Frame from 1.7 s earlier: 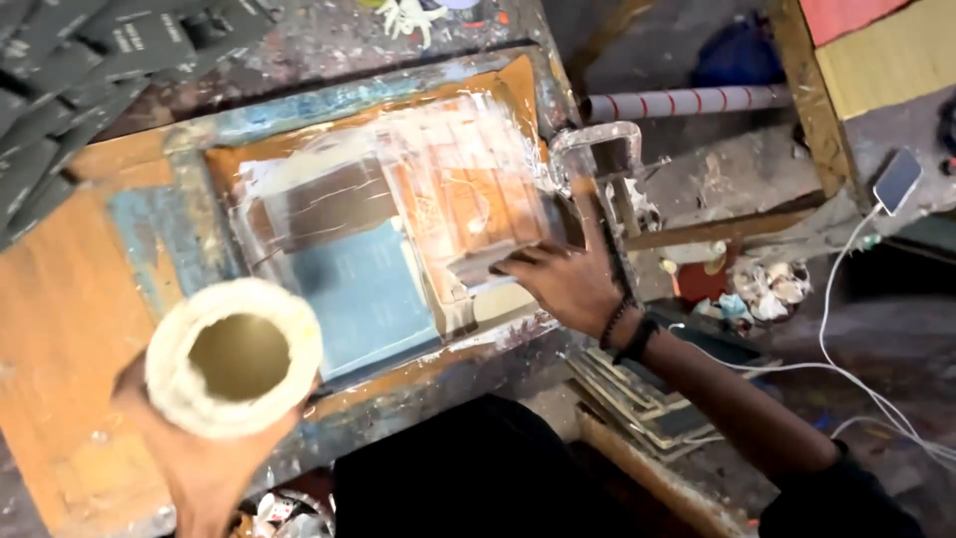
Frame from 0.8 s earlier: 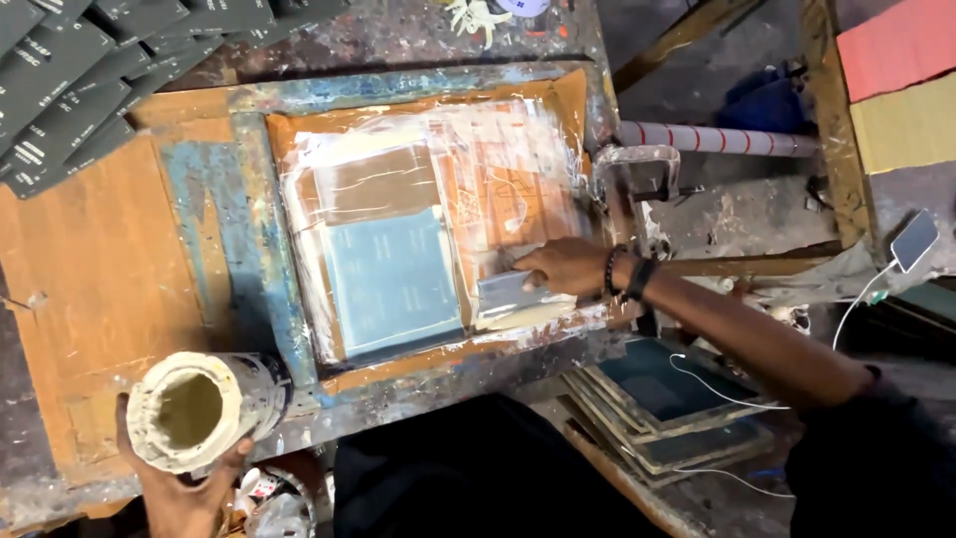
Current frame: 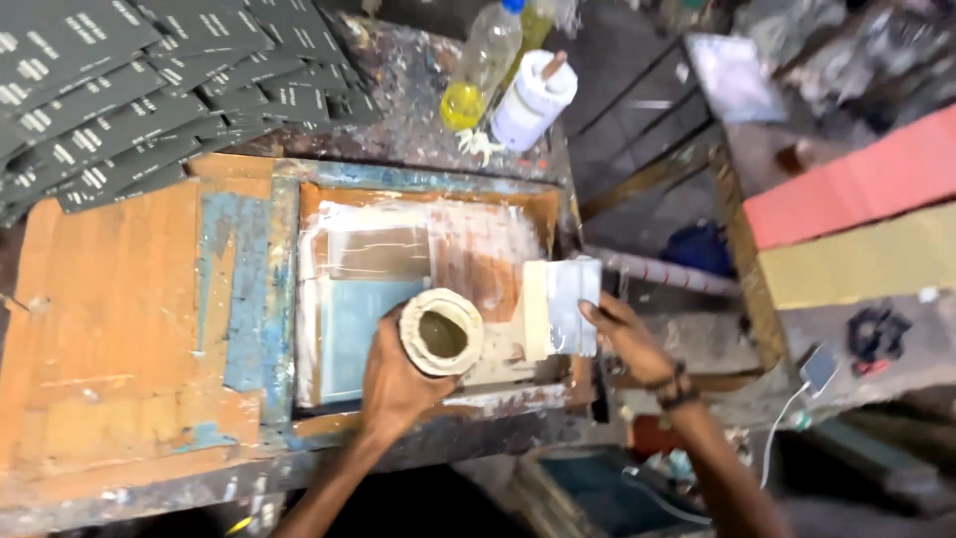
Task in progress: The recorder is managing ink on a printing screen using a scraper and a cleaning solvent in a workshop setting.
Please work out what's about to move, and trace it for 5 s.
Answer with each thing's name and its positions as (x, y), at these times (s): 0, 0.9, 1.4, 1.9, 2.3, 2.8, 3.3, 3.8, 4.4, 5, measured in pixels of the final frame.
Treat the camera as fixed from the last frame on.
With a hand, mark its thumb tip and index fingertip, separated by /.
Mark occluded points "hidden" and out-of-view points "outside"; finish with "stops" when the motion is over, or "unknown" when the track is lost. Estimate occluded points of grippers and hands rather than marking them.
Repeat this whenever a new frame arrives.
ink can with cream-crusted rim: (439, 333) (588, 339) (590, 321) (559, 324) (543, 332) (527, 300) (521, 266) (334, 275) (202, 324) (251, 336)
flat metal ink scraper: (562, 308) (688, 356) (668, 338) (687, 327) (637, 322) (613, 313) (578, 299) (524, 284) (498, 249) (501, 337)
left hand: (460, 365)/(404, 306) (629, 377)/(538, 312) (623, 365)/(542, 296) (595, 364)/(515, 291) (573, 365)/(506, 301) (553, 358)/(482, 277) (556, 310)/(479, 245) (382, 302)/(300, 258) (267, 347)/(145, 330) (313, 370)/(194, 330)
right hand: (579, 316)/(566, 309) (691, 394)/(707, 388) (670, 380)/(685, 365) (721, 367)/(727, 348) (676, 356)/(672, 331) (647, 345)/(636, 312) (621, 335)/(614, 303) (546, 300)/(543, 284) (523, 275)/(504, 259) (523, 332)/(512, 323)

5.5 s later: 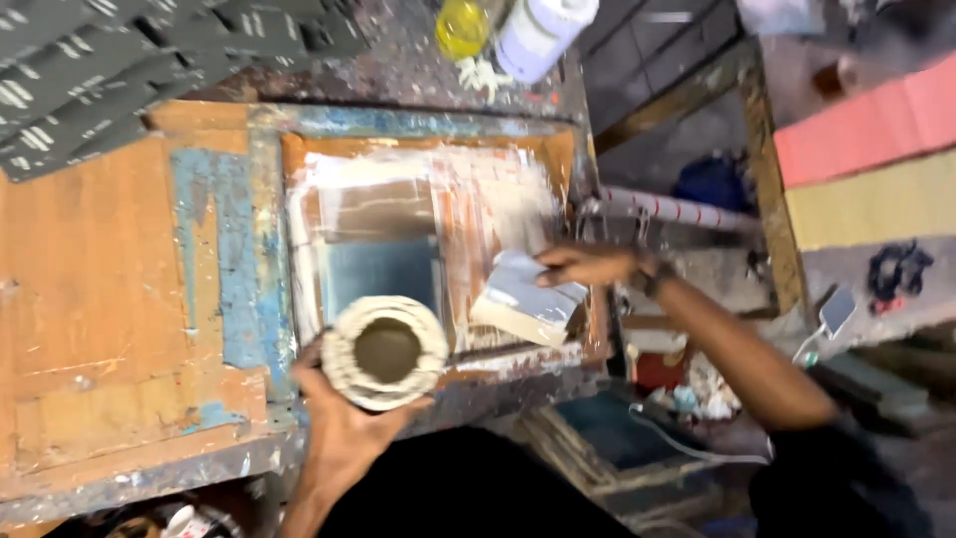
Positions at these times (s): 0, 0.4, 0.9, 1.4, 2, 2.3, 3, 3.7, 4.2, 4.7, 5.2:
ink can with cream-crusted rim: (384, 353) (525, 337) (620, 342) (651, 316) (645, 308) (607, 330) (670, 318) (647, 333) (606, 334) (576, 312) (555, 291)
flat metal ink scraper: (527, 299) (701, 329) (779, 376) (773, 329) (823, 330) (839, 341) (815, 345) (810, 344) (737, 317) (695, 324) (675, 338)
left hand: (425, 399)/(337, 337) (563, 369)/(475, 311) (651, 391)/(552, 311) (686, 378)/(577, 283) (693, 386)/(561, 266) (646, 387)/(544, 300) (701, 383)/(595, 283) (678, 403)/(575, 293) (622, 392)/(576, 294) (615, 356)/(526, 287) (594, 329)/(504, 274)
right hand: (545, 284)/(545, 273) (705, 372)/(708, 356) (775, 411)/(789, 398) (761, 373)/(776, 369) (813, 371)/(823, 355) (842, 391)/(842, 370) (808, 393)/(818, 387) (867, 388)/(874, 353) (830, 363)/(791, 312) (764, 379)/(742, 333) (750, 388)/(723, 337)

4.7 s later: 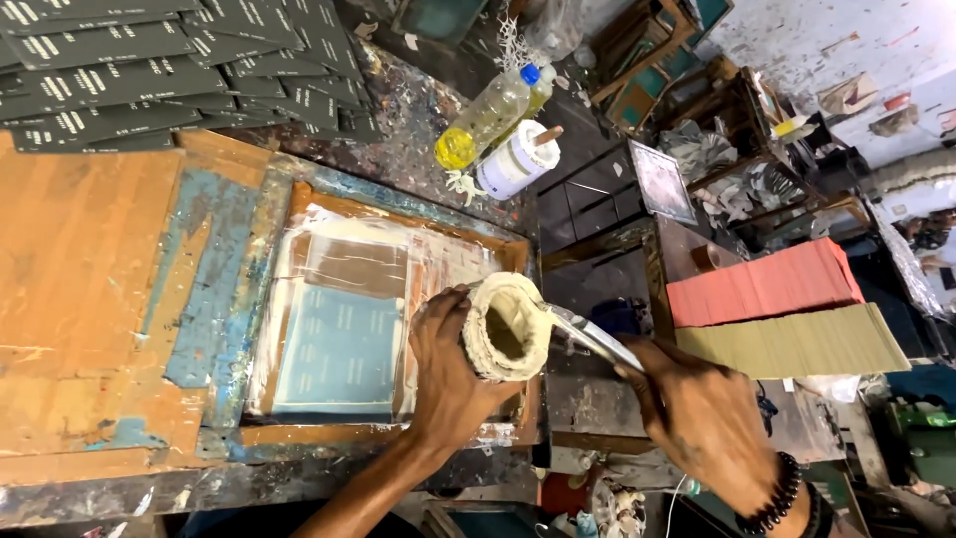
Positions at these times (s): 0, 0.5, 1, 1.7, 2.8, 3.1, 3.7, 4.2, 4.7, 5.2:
ink can with cream-crusted rim: (505, 327) (488, 311) (476, 308) (417, 362) (453, 375) (458, 377) (514, 355) (463, 324) (459, 359) (504, 360)
flat metal ink scraper: (593, 338) (580, 345) (532, 376) (594, 383) (595, 387) (593, 389) (586, 407) (594, 394) (600, 396) (588, 409)
left hand: (533, 369)/(468, 301) (516, 349)/(450, 290) (496, 347)/(444, 286) (451, 407)/(379, 321) (462, 430)/(407, 351) (465, 435)/(415, 349) (533, 419)/(475, 328) (507, 371)/(405, 298) (488, 413)/(401, 328) (517, 418)/(465, 332)
right hand: (641, 378)/(625, 344) (631, 380)/(612, 342) (567, 426)/(552, 378) (587, 427)/(571, 394) (577, 441)/(562, 409) (575, 442)/(560, 412) (572, 459)/(553, 439) (576, 458)/(568, 427) (573, 460)/(567, 428) (572, 468)/(555, 443)

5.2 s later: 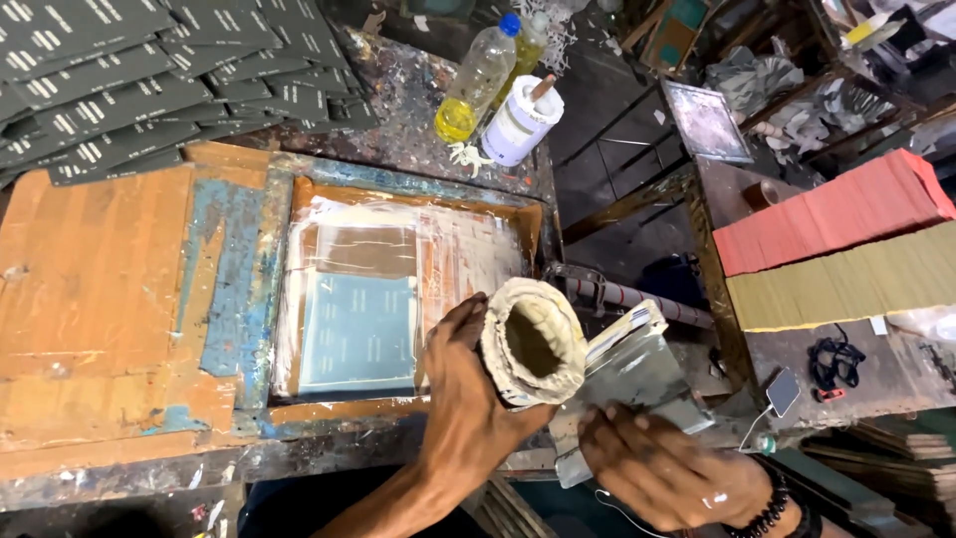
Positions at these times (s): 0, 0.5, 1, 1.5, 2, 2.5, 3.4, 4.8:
ink can with cream-crusted rim: (533, 342) (526, 313) (415, 329) (446, 337) (435, 350) (253, 327) (142, 404) (139, 432)
flat metal ink scraper: (627, 389) (595, 396) (621, 337) (559, 360) (488, 391) (519, 283) (494, 374) (494, 237)
left hand: (553, 400)/(488, 317) (567, 368)/(461, 283) (459, 365)/(386, 296) (472, 389)/(402, 314) (444, 387)/(394, 327) (311, 346)/(204, 324) (203, 451)/(84, 467) (217, 406)/(86, 427)
right hand: (612, 450)/(593, 425) (623, 421)/(596, 409) (652, 363)/(646, 335) (595, 387)/(585, 355) (538, 418)/(521, 391) (537, 301)/(527, 278) (510, 400)/(498, 376) (497, 253)/(510, 235)

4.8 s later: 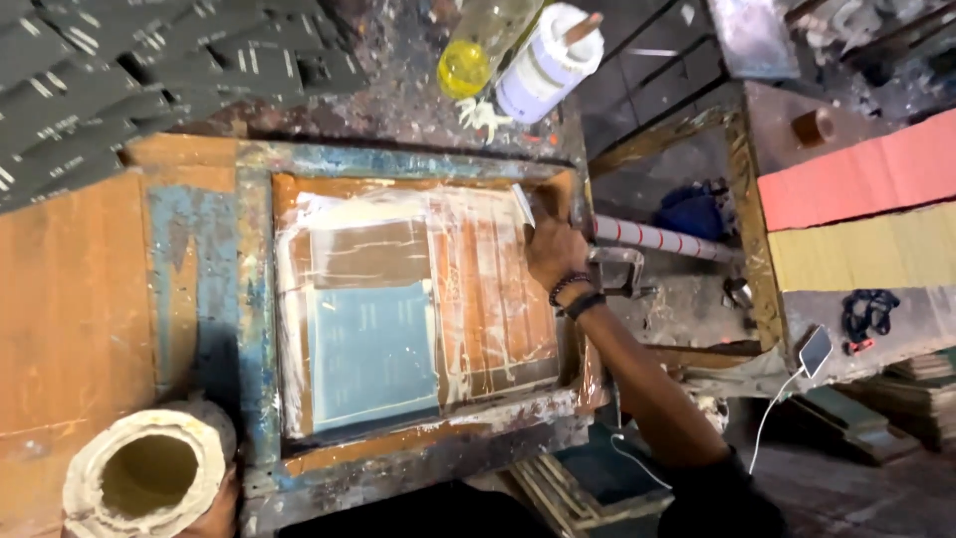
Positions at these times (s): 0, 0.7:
ink can with cream-crusted rim: (152, 471) (142, 449)
flat metal ink scraper: (524, 209) (501, 361)
left hand: (235, 430)/(92, 474) (228, 442)/(63, 513)
right hand: (528, 227)/(541, 206) (524, 377)/(492, 362)

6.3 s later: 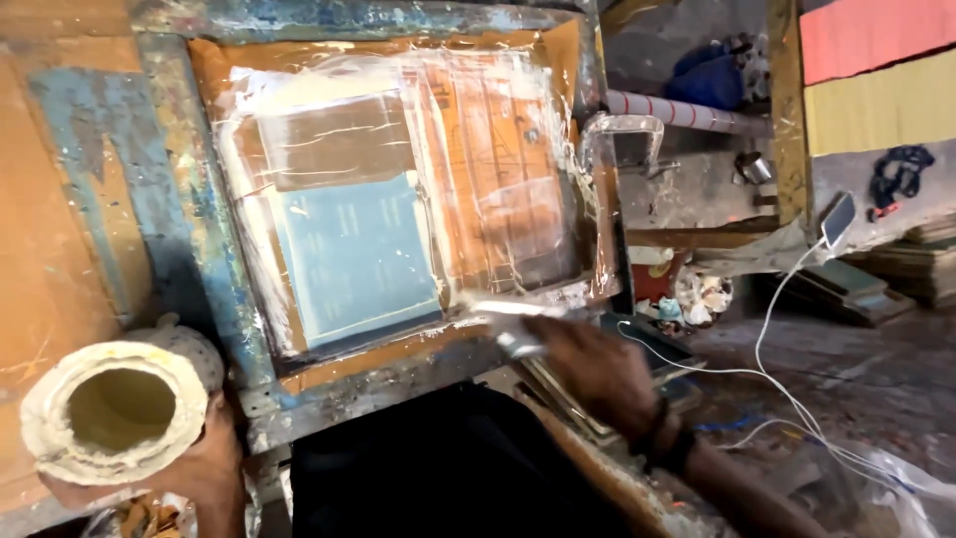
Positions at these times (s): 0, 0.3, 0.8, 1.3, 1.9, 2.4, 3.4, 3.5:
ink can with cream-crusted rim: (126, 407) (113, 408) (113, 445) (107, 404) (110, 424) (113, 453) (289, 409) (316, 402)
flat metal ink scraper: (515, 324) (502, 243) (513, 256) (547, 304) (522, 170) (526, 285) (503, 279) (507, 262)
left hand: (232, 431)/(51, 535) (213, 391)/(44, 472) (208, 428)/(139, 429) (202, 398)/(99, 420) (200, 402)/(42, 479) (205, 473)/(111, 498) unknown
right hand: (558, 356)/(531, 321) (528, 274)/(493, 261) (538, 284)/(504, 281) (581, 335)/(548, 305) (555, 200)/(543, 173) (558, 296)/(525, 280) (497, 264)/(488, 246) (506, 250)/(495, 234)

